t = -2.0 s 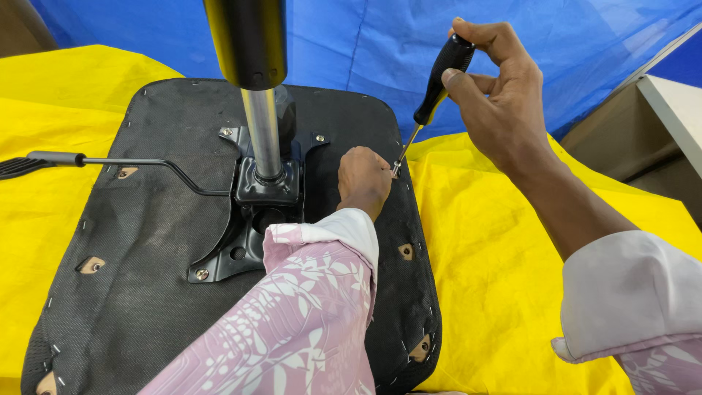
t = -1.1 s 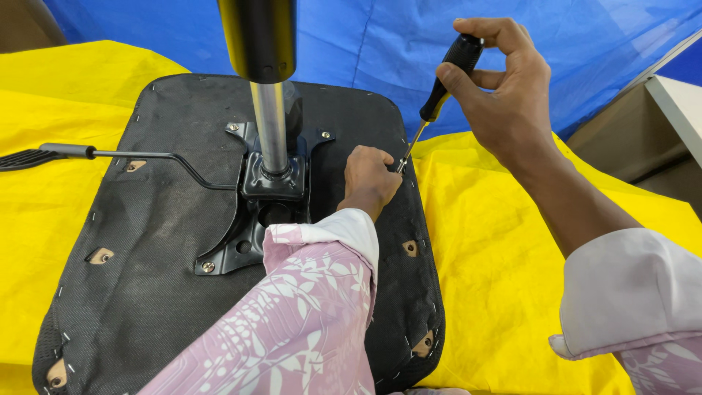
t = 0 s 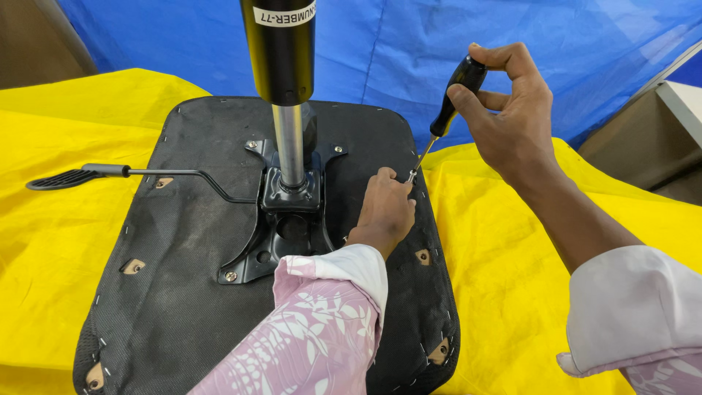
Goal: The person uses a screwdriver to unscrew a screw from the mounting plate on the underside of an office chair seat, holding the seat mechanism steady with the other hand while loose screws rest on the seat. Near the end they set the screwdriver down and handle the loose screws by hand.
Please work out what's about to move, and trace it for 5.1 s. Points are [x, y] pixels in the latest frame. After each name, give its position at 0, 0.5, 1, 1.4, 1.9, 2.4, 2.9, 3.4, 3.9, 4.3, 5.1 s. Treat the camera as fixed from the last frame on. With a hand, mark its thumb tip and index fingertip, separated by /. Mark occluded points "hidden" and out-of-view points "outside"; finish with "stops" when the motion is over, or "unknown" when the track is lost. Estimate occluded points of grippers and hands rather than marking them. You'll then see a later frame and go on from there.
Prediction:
left hand: [413, 201]/[410, 185] [420, 231]/[411, 210] [414, 239]/[413, 210] [356, 248]/[360, 224] [300, 233]/[279, 210] [302, 236]/[260, 211] [302, 231]/[257, 207] [305, 233]/[258, 207] [309, 235]/[257, 207] stops
right hand: [455, 89]/[475, 57] [448, 97]/[462, 61] [455, 94]/[466, 61] [451, 91]/[457, 54] [450, 97]/[461, 54] [448, 93]/[453, 60] [451, 93]/[460, 59] [459, 92]/[473, 58] [459, 93]/[473, 58] [464, 93]/[475, 59] [446, 103]/[467, 78]

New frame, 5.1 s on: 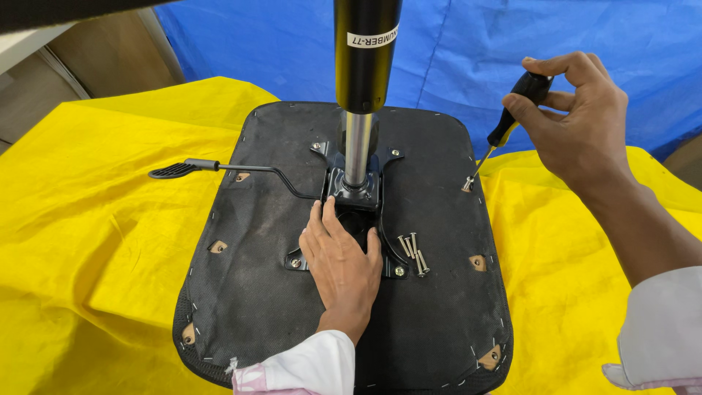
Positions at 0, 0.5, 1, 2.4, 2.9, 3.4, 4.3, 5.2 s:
right hand: [513, 102]/[536, 76] [514, 105]/[513, 66] [508, 109]/[504, 73] [519, 101]/[525, 69] [513, 103]/[522, 72] [518, 101]/[523, 68] [516, 94]/[529, 67] [509, 97]/[517, 71]

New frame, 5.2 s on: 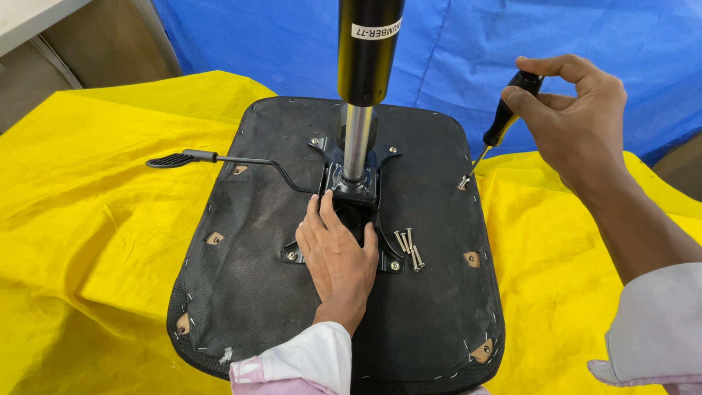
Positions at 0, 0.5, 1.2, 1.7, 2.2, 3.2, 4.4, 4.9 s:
right hand: [511, 95]/[519, 70] [525, 94]/[537, 64] [525, 93]/[529, 59] [513, 97]/[515, 61] [513, 93]/[527, 61] [526, 93]/[536, 65] [522, 91]/[530, 60] [524, 90]/[537, 56]

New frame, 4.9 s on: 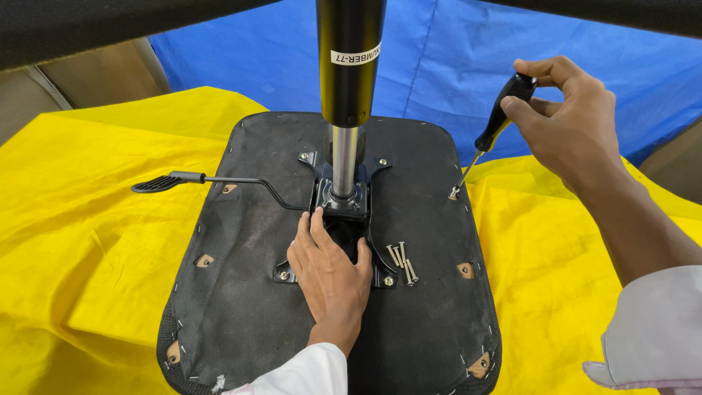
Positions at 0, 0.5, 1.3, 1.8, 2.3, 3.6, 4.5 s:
right hand: [508, 101]/[519, 68] [506, 101]/[512, 72] [504, 102]/[514, 72] [490, 100]/[500, 71] [506, 102]/[528, 70] [505, 103]/[511, 68] [498, 105]/[510, 79]

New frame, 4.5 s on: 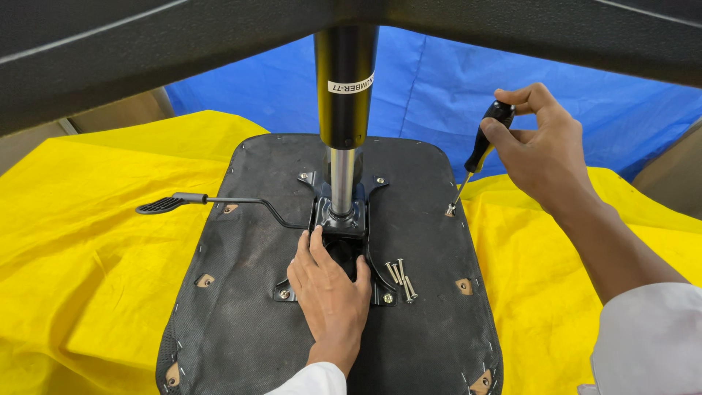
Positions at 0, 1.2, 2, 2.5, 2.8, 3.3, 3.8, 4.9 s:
right hand: [489, 126]/[500, 101] [488, 121]/[494, 95] [495, 127]/[507, 97] [485, 127]/[496, 98] [481, 125]/[483, 97] [487, 127]/[504, 102] [494, 130]/[509, 102] [490, 121]/[500, 103]

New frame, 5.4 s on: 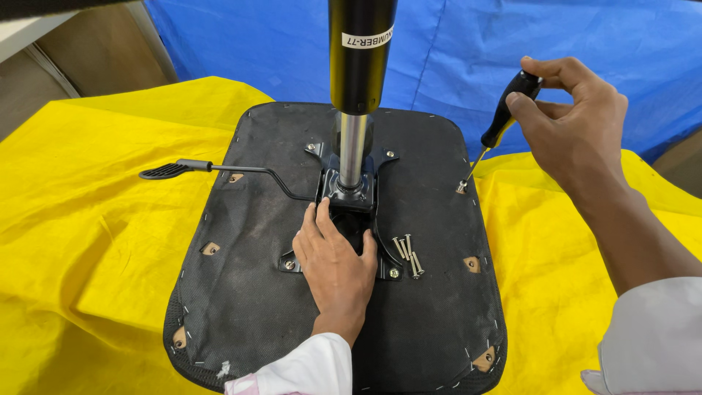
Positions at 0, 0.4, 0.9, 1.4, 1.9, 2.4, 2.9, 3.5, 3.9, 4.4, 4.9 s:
right hand: [518, 98]/[527, 67] [524, 91]/[532, 64] [526, 94]/[539, 67] [523, 101]/[539, 71] [511, 103]/[533, 74] [502, 95]/[519, 73] [508, 86]/[529, 64] [515, 97]/[524, 70] [513, 99]/[527, 71] [517, 103]/[534, 76] [516, 106]/[534, 73]

